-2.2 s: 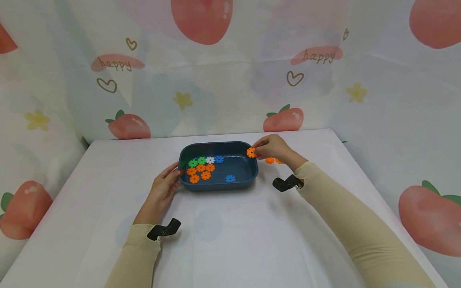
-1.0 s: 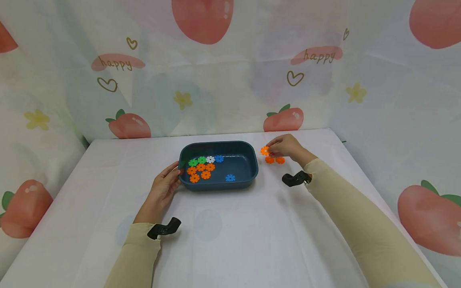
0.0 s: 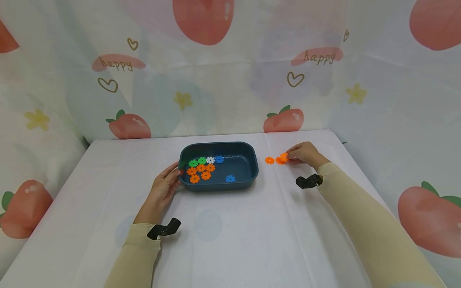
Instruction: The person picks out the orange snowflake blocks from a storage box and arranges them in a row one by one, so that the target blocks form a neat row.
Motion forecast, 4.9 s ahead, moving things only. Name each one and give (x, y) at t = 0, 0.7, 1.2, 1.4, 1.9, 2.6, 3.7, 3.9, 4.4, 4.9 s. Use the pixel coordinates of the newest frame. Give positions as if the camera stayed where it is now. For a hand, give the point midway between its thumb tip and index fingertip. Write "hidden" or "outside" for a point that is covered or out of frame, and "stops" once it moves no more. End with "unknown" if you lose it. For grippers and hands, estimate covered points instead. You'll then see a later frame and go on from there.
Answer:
right hand: (295, 155) (296, 157) (298, 157) (299, 158) (300, 157) (280, 151) (236, 155) (232, 157) (225, 161) (219, 164)

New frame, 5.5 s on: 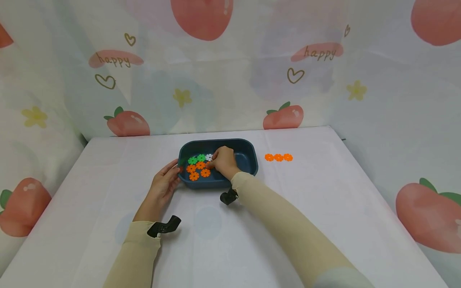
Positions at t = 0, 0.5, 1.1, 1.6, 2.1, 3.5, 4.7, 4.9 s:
orange snowflake block: (210, 165) (210, 165) (212, 165) (215, 164) (221, 163) (232, 156) (254, 147) (258, 146)
right hand: (218, 163) (218, 163) (220, 163) (223, 162) (230, 161) (241, 154) (264, 144) (269, 144)

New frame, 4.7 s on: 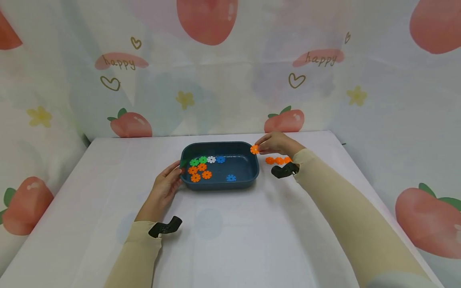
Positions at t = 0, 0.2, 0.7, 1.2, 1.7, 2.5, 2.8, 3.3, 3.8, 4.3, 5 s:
orange snowflake block: (255, 150) (259, 149) (274, 149) (289, 154) (298, 156) (299, 159) stops
right hand: (265, 147) (270, 147) (285, 146) (299, 151) (308, 154) (309, 157) (308, 158) (305, 153) (277, 145) (252, 150) (230, 161)

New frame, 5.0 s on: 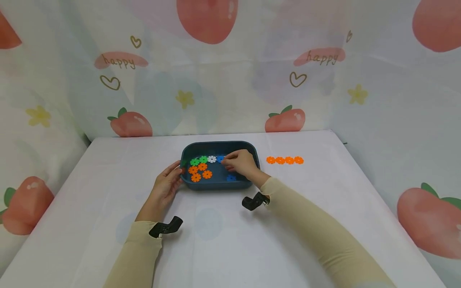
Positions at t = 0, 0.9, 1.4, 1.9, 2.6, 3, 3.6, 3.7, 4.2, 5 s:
orange snowflake block: (207, 174) (207, 174) (207, 175) (207, 174) (209, 173) (211, 172) (217, 171) (219, 170) (224, 166) (236, 163)
right hand: (231, 161) (221, 169) (218, 171) (217, 173) (218, 172) (221, 171) (226, 169) (228, 168) (234, 163) (246, 159)

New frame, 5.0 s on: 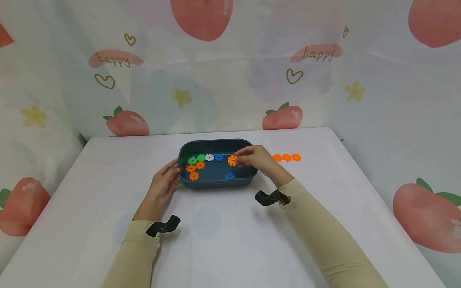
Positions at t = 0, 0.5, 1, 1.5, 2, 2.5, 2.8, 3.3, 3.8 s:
orange snowflake block: (233, 161) (238, 161) (243, 161) (247, 161) (255, 160) (264, 160) (267, 162) (269, 165) (270, 167)
right hand: (243, 157) (249, 157) (254, 157) (257, 157) (267, 157) (275, 157) (278, 160) (281, 163) (282, 164)

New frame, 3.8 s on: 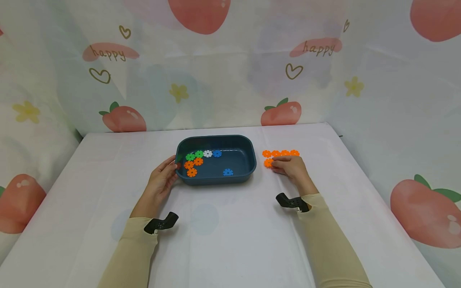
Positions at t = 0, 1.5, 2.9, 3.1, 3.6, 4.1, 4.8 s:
right hand: (281, 161) (267, 154) (220, 157) (216, 159) (211, 158) (208, 158) (206, 159)

